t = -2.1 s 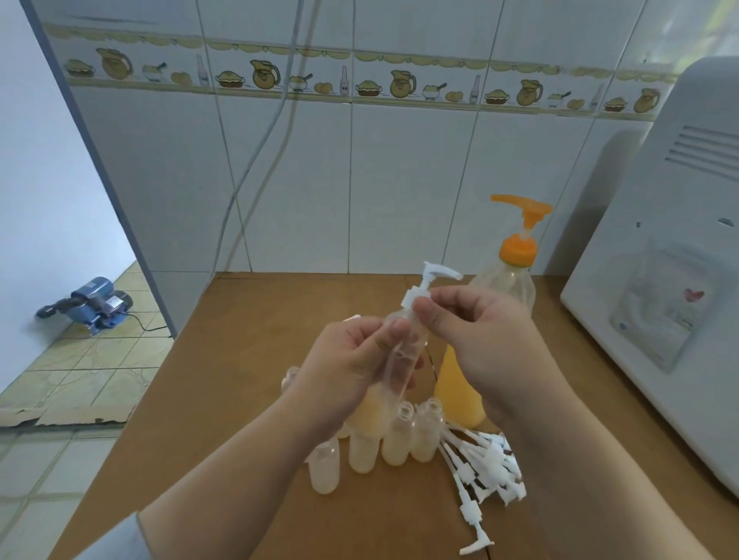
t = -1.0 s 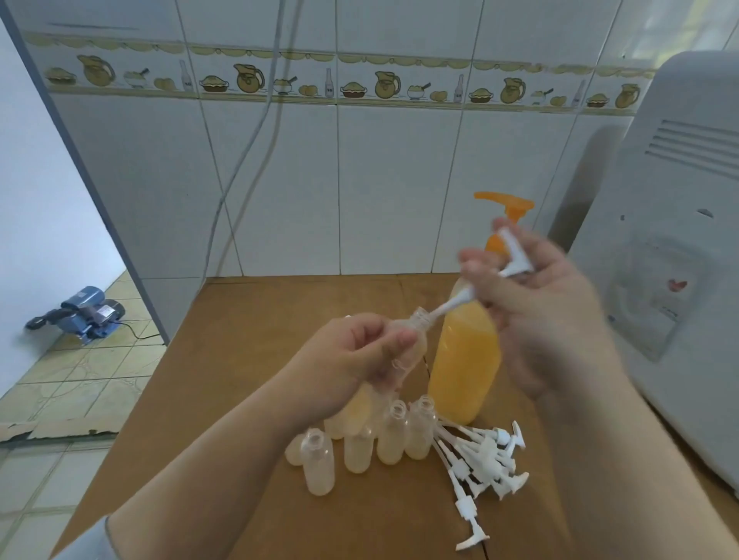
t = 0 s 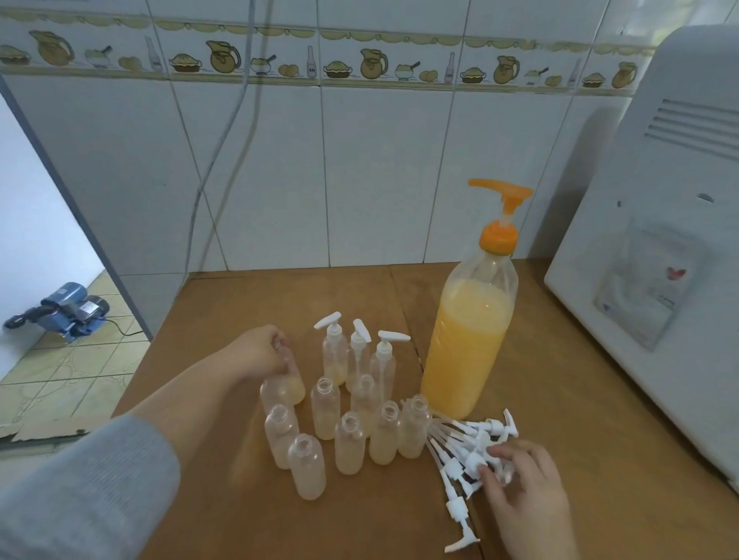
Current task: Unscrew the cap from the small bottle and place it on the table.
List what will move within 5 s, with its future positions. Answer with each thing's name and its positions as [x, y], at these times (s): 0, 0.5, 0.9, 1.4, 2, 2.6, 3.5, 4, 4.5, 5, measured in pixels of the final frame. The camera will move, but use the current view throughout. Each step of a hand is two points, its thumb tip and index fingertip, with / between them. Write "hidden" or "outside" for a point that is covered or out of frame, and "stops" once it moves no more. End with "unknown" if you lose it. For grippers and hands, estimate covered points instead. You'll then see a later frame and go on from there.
small clear plastic bottle: [335, 359] [335, 359] [337, 357] [334, 318] [337, 339] [334, 339] [333, 362] [339, 384] [344, 381] [344, 381]
white pump cap: [331, 326] [331, 326] [334, 324] [322, 278] [357, 249] [380, 247] [533, 432] [480, 461] hidden hidden
white pump cap: [360, 335] [360, 335] [360, 335] [360, 335] [360, 335] [360, 335] [360, 335] [360, 335] [360, 335] [351, 323]
left hand: [284, 364]/[288, 343] [338, 357]/[324, 337] [342, 359]/[324, 342] [336, 306]/[333, 280] [361, 304]/[362, 311] [367, 290]/[367, 313] [340, 337]/[341, 325] [339, 378]/[339, 357] [359, 366]/[353, 355] [354, 341]/[347, 345]
right hand: [479, 475]/[484, 457] [467, 473]/[471, 462] [486, 469]/[482, 458] [432, 371]/[437, 357] [323, 260]/[351, 274] [389, 253]/[409, 198] [531, 404]/[552, 424] [465, 470]/[467, 457] [461, 460]/[466, 463] [484, 434]/[473, 428]

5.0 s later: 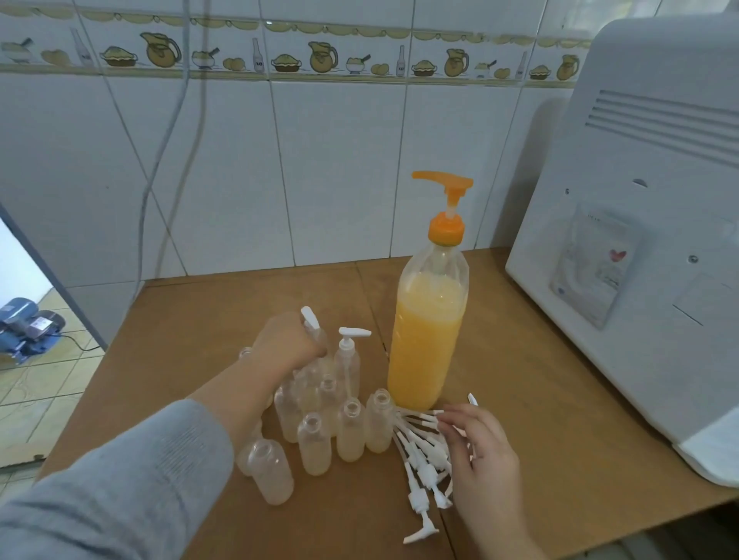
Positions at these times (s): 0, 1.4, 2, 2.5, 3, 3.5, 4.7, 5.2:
small clear plastic bottle: [320, 358] [316, 355] [293, 294] [292, 359] hidden hidden hidden hidden
white pump cap: [312, 322] [378, 258] [507, 398] [446, 443] hidden hidden hidden hidden
small clear plastic bottle: [346, 373] [346, 373] [346, 373] [346, 373] [346, 371] [347, 349] [323, 381] [323, 350]
white pump cap: [349, 339] [349, 339] [349, 339] [349, 339] [349, 339] [335, 311] [347, 274] [430, 227]
left hand: [316, 340]/[309, 344] [350, 320]/[364, 302] [305, 277]/[290, 260] [299, 336]/[295, 335] [351, 352]/[341, 327] [346, 344]/[340, 339] [325, 300]/[359, 323] [358, 325]/[353, 300]
right hand: [445, 422]/[433, 417] [331, 265]/[357, 204] [518, 392]/[523, 391] [429, 459]/[429, 442] [452, 414]/[432, 418] [458, 356]/[426, 364] [305, 271]/[320, 253] [404, 226]/[419, 178]

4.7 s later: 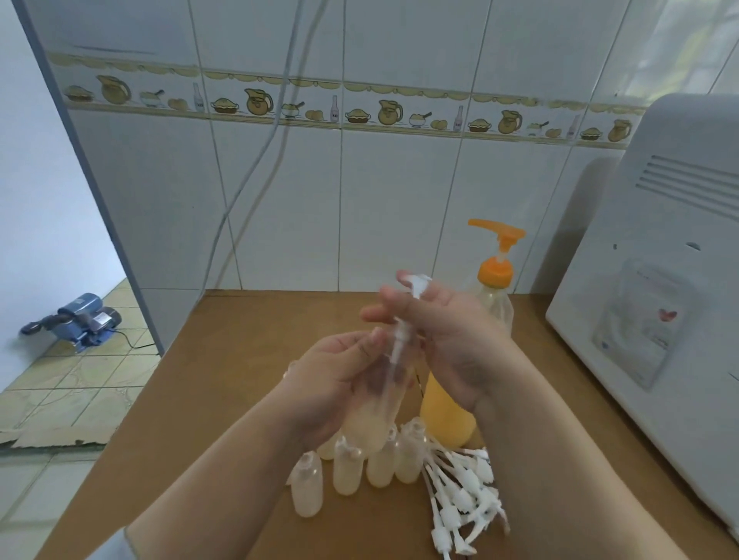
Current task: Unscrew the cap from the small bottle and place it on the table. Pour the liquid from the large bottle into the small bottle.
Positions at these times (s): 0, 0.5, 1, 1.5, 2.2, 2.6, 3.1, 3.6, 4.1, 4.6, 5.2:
small clear plastic bottle: [379, 395] [381, 367] [393, 359] [386, 393] stops
white pump cap: [409, 303] [487, 270] [540, 433] [478, 485] hidden hidden hidden hidden hidden hidden hidden
small clear plastic bottle: [306, 485] [306, 485] [306, 485] [306, 485] [306, 485] [306, 485] [304, 487] [352, 306] [443, 270] [441, 260] [439, 264]
left hand: [387, 323]/[411, 348] [414, 349]/[406, 327] [408, 343]/[395, 327] [394, 385]/[396, 361] [337, 327]/[334, 308] [315, 502]/[277, 460] [325, 488]/[294, 470] [385, 314]/[359, 290] [458, 280]/[439, 251] [452, 272]/[439, 236] [448, 277]/[437, 237]
right hand: [379, 296]/[383, 282] [464, 267]/[481, 228] [524, 433]/[541, 425] [465, 492]/[465, 481] [481, 467]/[465, 454] [468, 478]/[452, 457] [605, 239]/[565, 226] [477, 207]/[474, 215] [484, 174]/[450, 218] [477, 192]/[455, 233] [474, 210]/[470, 240]

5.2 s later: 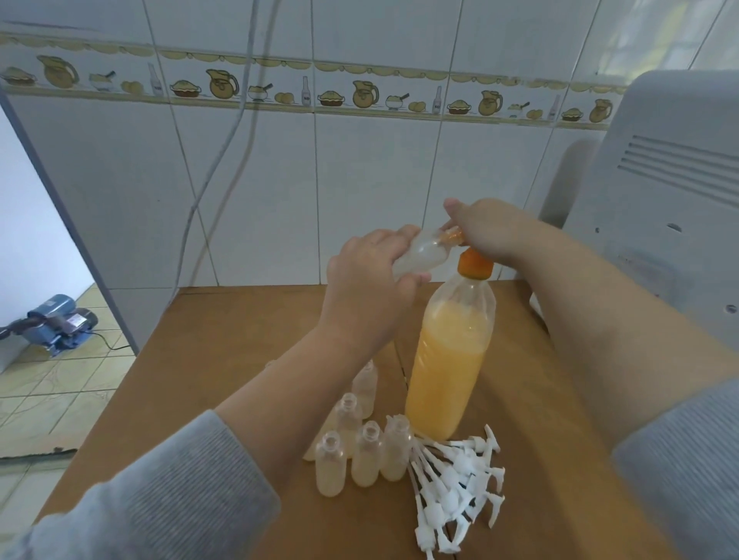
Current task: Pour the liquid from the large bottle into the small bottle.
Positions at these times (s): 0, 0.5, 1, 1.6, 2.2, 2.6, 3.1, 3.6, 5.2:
left hand: [426, 269]/[414, 227] [429, 268]/[417, 225] [427, 265]/[419, 220] [427, 273]/[420, 227] [427, 274]/[423, 228] [427, 272]/[423, 228] [423, 276]/[423, 228] [423, 273]/[426, 226] [430, 279]/[431, 232]
right hand: [453, 197]/[450, 229] [457, 197]/[447, 226] [461, 192]/[452, 218] [455, 201]/[449, 231] [463, 203]/[447, 234] [471, 213]/[450, 236] [468, 218]/[451, 229] [463, 217]/[455, 236] unknown

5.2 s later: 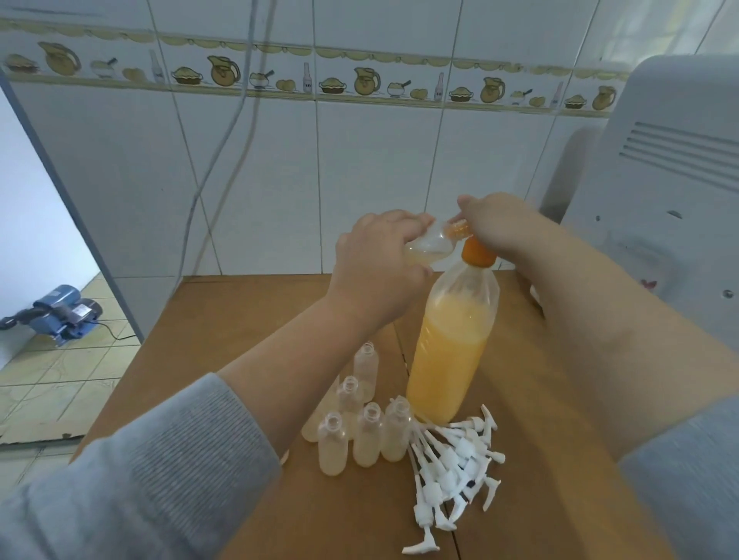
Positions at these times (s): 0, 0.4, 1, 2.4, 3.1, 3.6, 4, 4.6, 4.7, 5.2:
small clear plastic bottle: [425, 245] [428, 247] [391, 260] [293, 471] stops
small clear plastic bottle: hidden hidden [265, 442] [265, 442] [266, 433] [259, 296] [409, 233] [428, 240] stops
left hand: [430, 263]/[431, 217] [429, 263]/[430, 214] [409, 263]/[401, 227] [283, 469]/[258, 444] [278, 433]/[262, 412] [286, 298]/[265, 278] [425, 240]/[410, 204] [443, 242]/[442, 199] [443, 247]/[441, 203] [436, 247]/[435, 206]

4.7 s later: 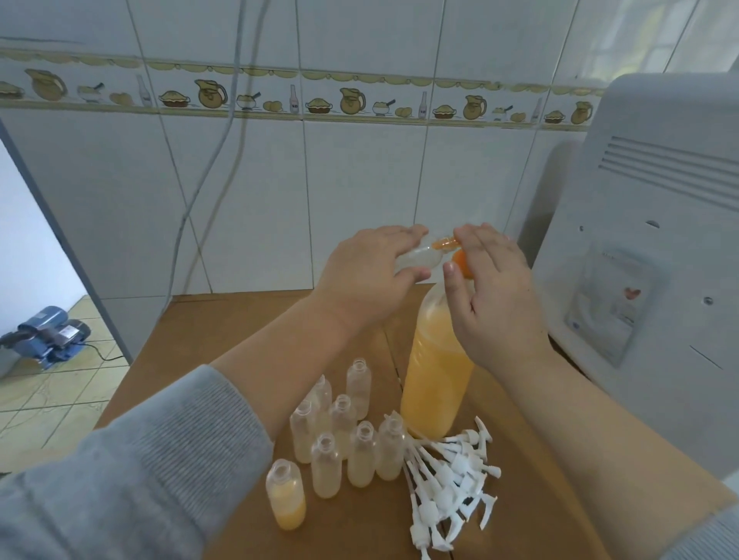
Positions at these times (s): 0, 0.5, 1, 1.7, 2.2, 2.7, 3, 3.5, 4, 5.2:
right hand: [450, 258]/[458, 231] [448, 249]/[454, 227] [450, 246]/[453, 226] [479, 237]/[466, 220] [484, 241]/[468, 221] [478, 242]/[468, 222] [470, 243]/[459, 229] [459, 248]/[462, 221] [465, 254]/[462, 227] [486, 245]/[471, 226]

